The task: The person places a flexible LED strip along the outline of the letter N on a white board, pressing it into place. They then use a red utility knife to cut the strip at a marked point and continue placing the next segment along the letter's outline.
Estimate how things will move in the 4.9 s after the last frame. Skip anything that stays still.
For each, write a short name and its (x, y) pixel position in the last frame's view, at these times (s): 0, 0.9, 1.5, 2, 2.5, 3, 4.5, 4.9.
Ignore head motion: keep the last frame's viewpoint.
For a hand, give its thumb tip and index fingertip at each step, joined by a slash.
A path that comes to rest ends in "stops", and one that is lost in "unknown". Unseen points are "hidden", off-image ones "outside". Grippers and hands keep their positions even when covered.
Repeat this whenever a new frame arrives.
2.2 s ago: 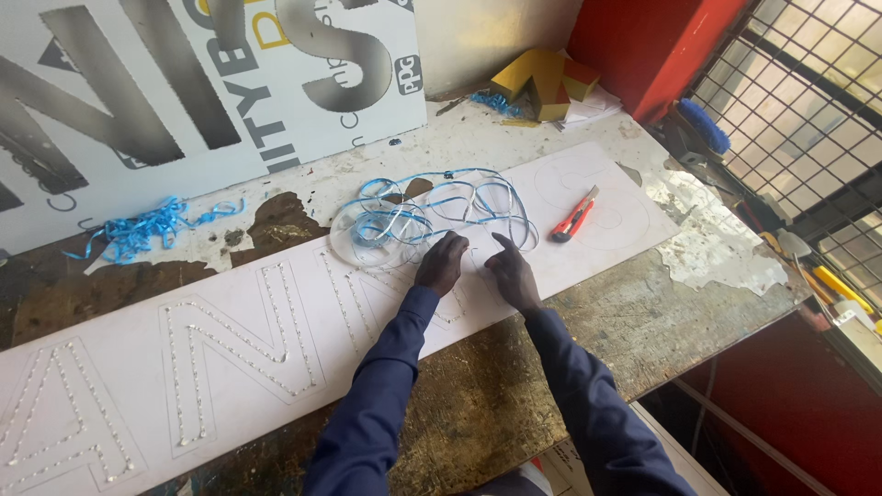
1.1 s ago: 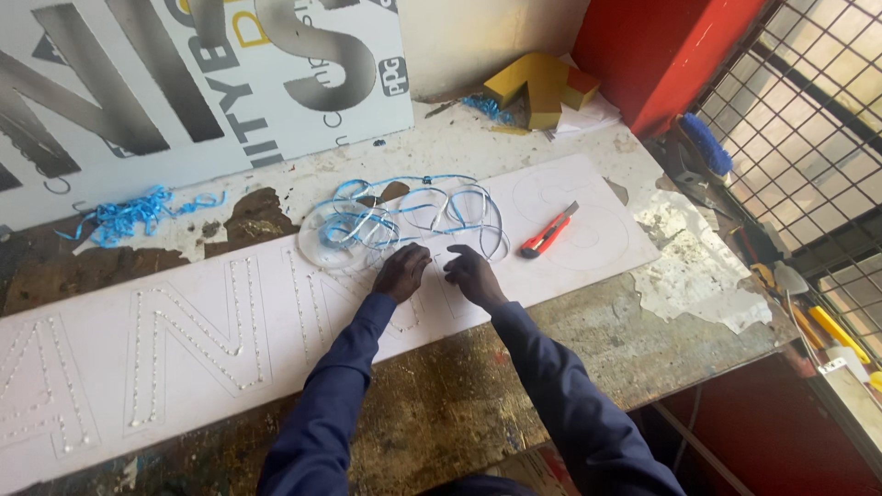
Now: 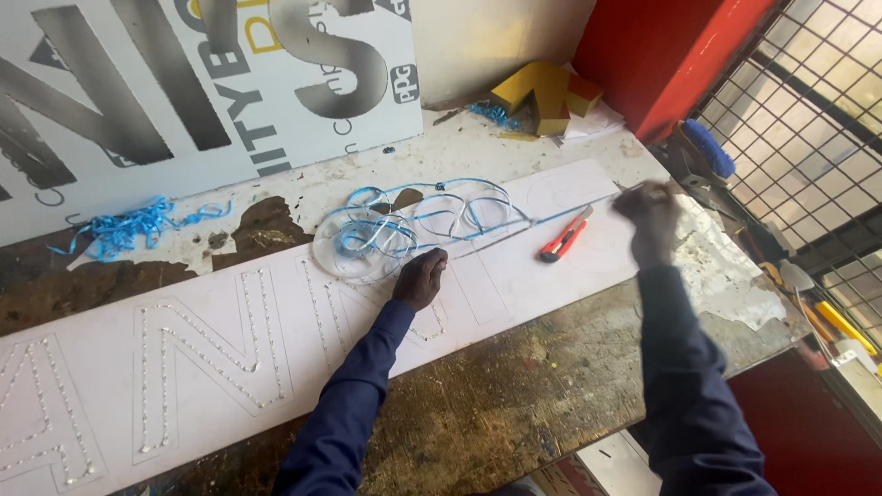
white LED strip with blue backing: (420, 227) (417, 231) (408, 223) (390, 192) (383, 198) stops
curly blue backing tape piece: (586, 207) (523, 277) stops
left hand: (445, 260)/(447, 261) (442, 264)/(448, 265) (457, 259)/(458, 247) (423, 197)/(428, 186) (441, 217)/(440, 212) (437, 216)/(439, 218) (429, 215)/(433, 219) (429, 214)/(433, 218)
right hand: (626, 189)/(634, 183) (461, 281)/(455, 264) (469, 255)/(465, 252) (479, 199)/(474, 195) (450, 227)/(448, 229) (465, 249)/(460, 224) (465, 295)/(456, 277) (465, 293)/(457, 276)

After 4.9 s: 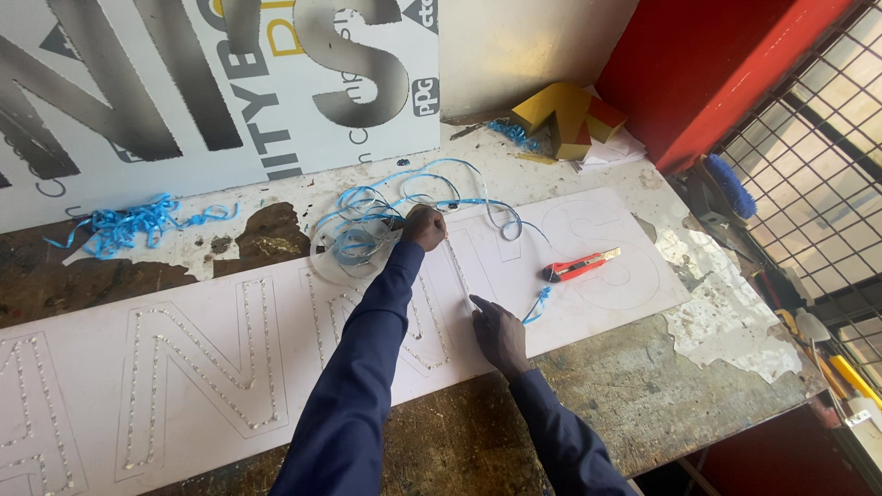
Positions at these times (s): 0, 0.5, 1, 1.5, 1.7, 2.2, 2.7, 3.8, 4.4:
left hand: (444, 225)/(448, 230) (444, 226)/(446, 234) (446, 227)/(448, 233) (444, 226)/(447, 230) (446, 230)/(446, 231) (442, 229)/(443, 230) (442, 229)/(444, 230) (454, 241)/(450, 238) (465, 261)/(452, 238)

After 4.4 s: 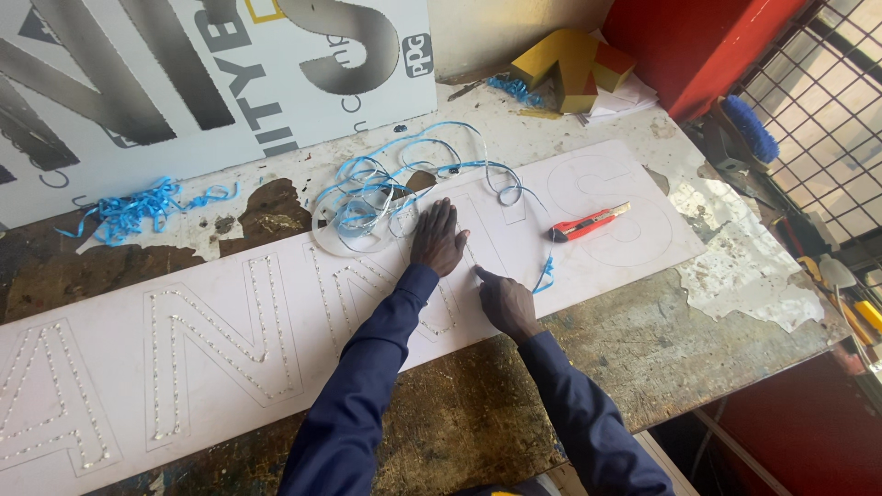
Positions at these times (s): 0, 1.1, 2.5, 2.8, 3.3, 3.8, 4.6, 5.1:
left hand: (469, 229)/(454, 207) (475, 243)/(459, 217) (487, 270)/(466, 236) (488, 275)/(465, 236) (492, 284)/(464, 236) (494, 294)/(468, 247) (495, 311)/(493, 309) (496, 312)/(492, 309)
right hand: (486, 288)/(476, 266) (493, 298)/(482, 282) (496, 309)/(487, 290) (497, 311)/(487, 290) (498, 325)/(486, 301) (501, 326)/(490, 302) (503, 319)/(498, 312) (508, 301)/(507, 300)

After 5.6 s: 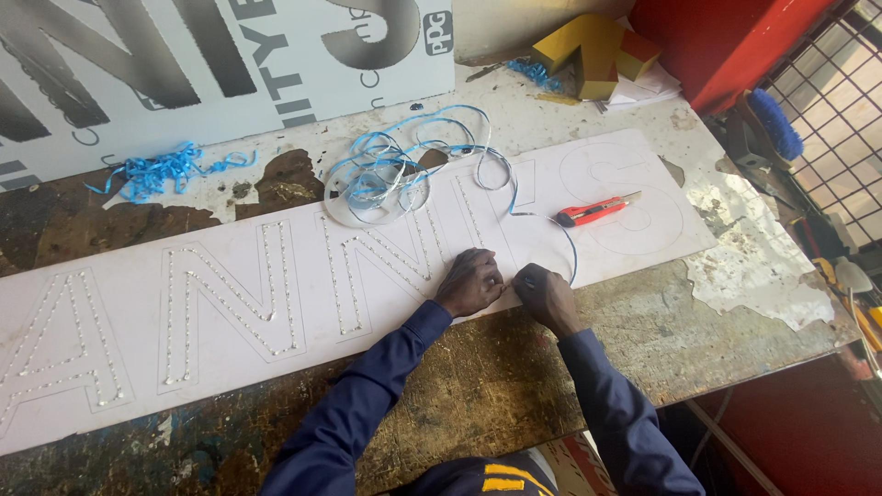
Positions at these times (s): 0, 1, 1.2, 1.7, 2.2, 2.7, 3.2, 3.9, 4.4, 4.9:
curly blue backing tape piece: hidden hidden hidden hidden (555, 234) (510, 210) stops
left hand: (504, 286)/(499, 287) (500, 285)/(497, 285) (503, 287)/(503, 288) (505, 285)/(506, 286) (527, 273)/(537, 266) (530, 277)/(533, 271) (523, 271)/(530, 267) (525, 266)/(517, 261) stops
right hand: (516, 280)/(516, 278) (512, 280)/(514, 278) (512, 280)/(513, 279) (527, 276)/(520, 273) (563, 219)/(567, 222) (568, 207)/(573, 156) (518, 278)/(528, 253) stops

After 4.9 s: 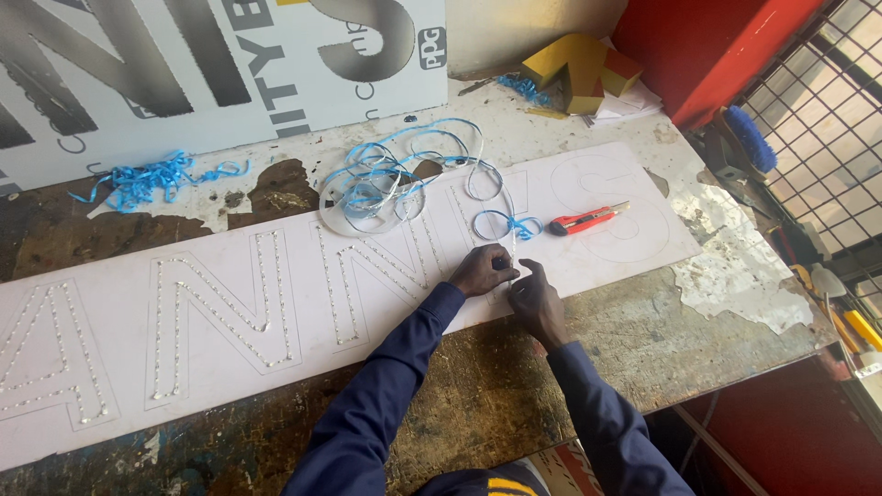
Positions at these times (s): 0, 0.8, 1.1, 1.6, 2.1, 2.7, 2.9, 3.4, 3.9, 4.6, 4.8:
left hand: (518, 273)/(508, 270) (511, 274)/(506, 270) (511, 269)/(507, 264) (508, 258)/(504, 255) (497, 230)/(495, 229) (488, 222)/(478, 222) stops
right hand: (513, 292)/(522, 261) (510, 290)/(510, 288) (509, 299)/(508, 291) (504, 309)/(505, 290) (509, 300)/(506, 296) (510, 299)/(507, 295) (511, 299)/(507, 293) (513, 300)/(508, 295) (513, 299)/(509, 290) (516, 289)/(494, 256) (521, 310)/(502, 272)

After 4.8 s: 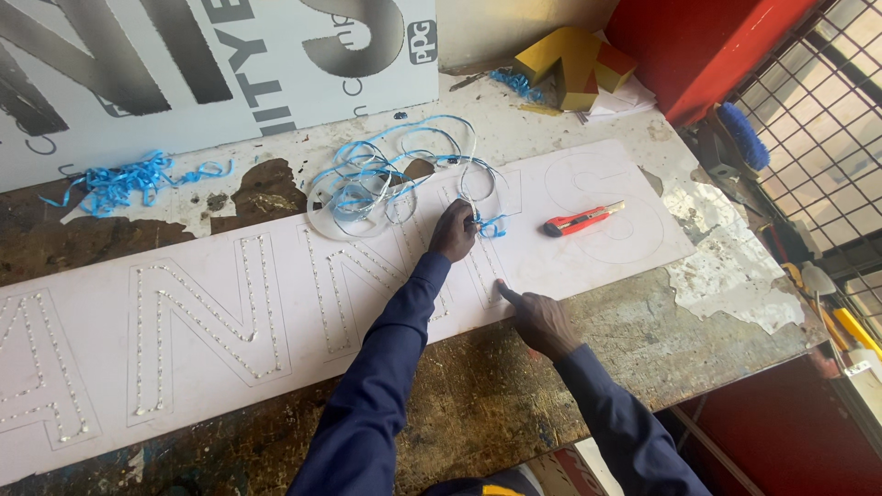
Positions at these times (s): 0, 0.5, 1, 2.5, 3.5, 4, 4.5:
white LED strip with blue backing: (393, 176) (392, 177) (393, 173) (395, 166) (405, 160) (390, 167) (389, 169)
curly blue backing tape piece: (489, 226) (489, 226) (482, 193) (470, 154) (398, 68) hidden hidden
left hand: (480, 225)/(472, 222) (474, 220)/(471, 222) (468, 212)/(466, 212) (468, 191)/(456, 172) (442, 114)/(421, 72) (469, 184)/(465, 184) (465, 180)/(459, 169)
right hand: (516, 316)/(497, 278) (489, 274)/(481, 252) (484, 224)/(473, 210) (472, 219)/(473, 215) (470, 213)/(468, 207) (477, 212)/(466, 201) (484, 215)/(475, 206)

